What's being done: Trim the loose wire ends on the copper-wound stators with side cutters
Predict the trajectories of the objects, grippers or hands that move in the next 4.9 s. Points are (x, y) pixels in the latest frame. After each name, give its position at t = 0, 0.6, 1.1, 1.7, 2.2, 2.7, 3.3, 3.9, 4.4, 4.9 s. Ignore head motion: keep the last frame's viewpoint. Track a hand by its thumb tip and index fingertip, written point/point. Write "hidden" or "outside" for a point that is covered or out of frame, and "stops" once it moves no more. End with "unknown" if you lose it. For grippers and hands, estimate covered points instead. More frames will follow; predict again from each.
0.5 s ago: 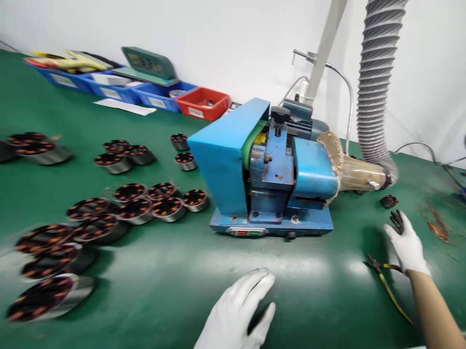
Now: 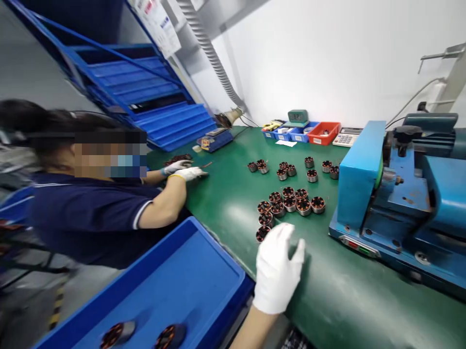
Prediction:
copper-wound stator: (263, 235) (371, 296) (407, 327) (408, 332) (410, 330) (406, 330) (406, 328) (396, 325) (350, 289) (350, 289)
copper-wound stator: (267, 220) (267, 220) (267, 220) (267, 220) (267, 220) (267, 220) (267, 220) (267, 220) (266, 221) (323, 301)
left hand: (297, 245)/(291, 229) (363, 318)/(374, 291) outside/(409, 295) outside/(410, 307) outside/(417, 321) outside/(414, 325) (400, 343)/(406, 309) outside/(394, 311) (271, 225)/(252, 213) (325, 312)/(327, 277)

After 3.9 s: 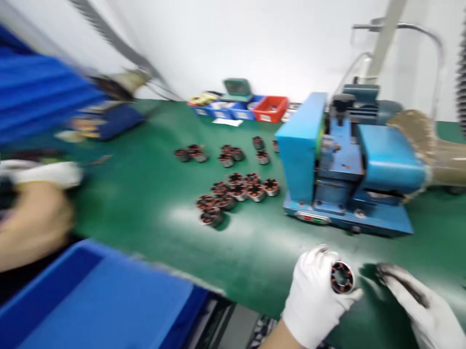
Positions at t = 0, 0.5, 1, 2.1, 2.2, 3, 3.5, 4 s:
copper-wound stator: (341, 278) (303, 266) (303, 266) (303, 266) (303, 266) (303, 266) (303, 266) (306, 258)
copper-wound stator: (212, 217) (209, 221) (283, 280) (276, 269) (273, 256) (287, 237) (286, 241) (229, 210)
left hand: (358, 295)/(341, 265) (214, 224)/(184, 217) (285, 292)/(284, 259) (284, 271)/(270, 260) (282, 260)/(268, 251) (294, 242)/(282, 232) (290, 245)/(278, 229) (319, 268)/(304, 231)

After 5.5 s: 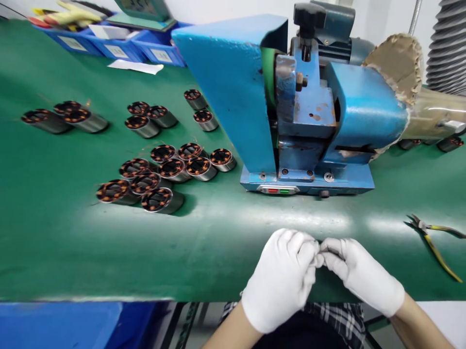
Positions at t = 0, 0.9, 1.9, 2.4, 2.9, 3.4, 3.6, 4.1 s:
yellow-handled side cutters: (430, 235) (430, 235) (430, 235) (430, 235) (430, 235) (418, 228) (444, 240) (377, 271)
copper-wound stator: (309, 258) (300, 260) (337, 281) (334, 292) (327, 244) (345, 248) hidden hidden
left hand: (310, 265)/(320, 256) (309, 274)/(307, 236) (335, 282)/(344, 251) (339, 296)/(357, 288) (329, 254)/(333, 237) (351, 251)/(354, 232) (346, 243)/(355, 242) (342, 245)/(348, 249)
right hand: (320, 255)/(319, 268) (327, 254)/(311, 251) (350, 261)/(347, 280) (355, 256)/(348, 267) (356, 248)/(343, 252) (414, 236)/(432, 222) (430, 244)/(440, 237) (375, 291)/(357, 281)

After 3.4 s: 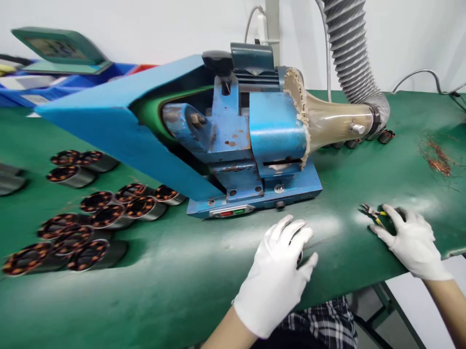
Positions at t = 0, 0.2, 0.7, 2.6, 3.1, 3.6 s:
yellow-handled side cutters: (377, 217) (397, 222) (337, 268) (401, 163) (326, 154) (417, 157)
left hand: (310, 258)/(312, 238) (306, 251)/(316, 247) (305, 253)/(311, 256) unknown
right hand: (374, 225)/(387, 208) (386, 229)/(395, 220) (333, 291)/(321, 286) (408, 145)/(399, 144) (323, 143)/(317, 143) (419, 154)/(412, 148)

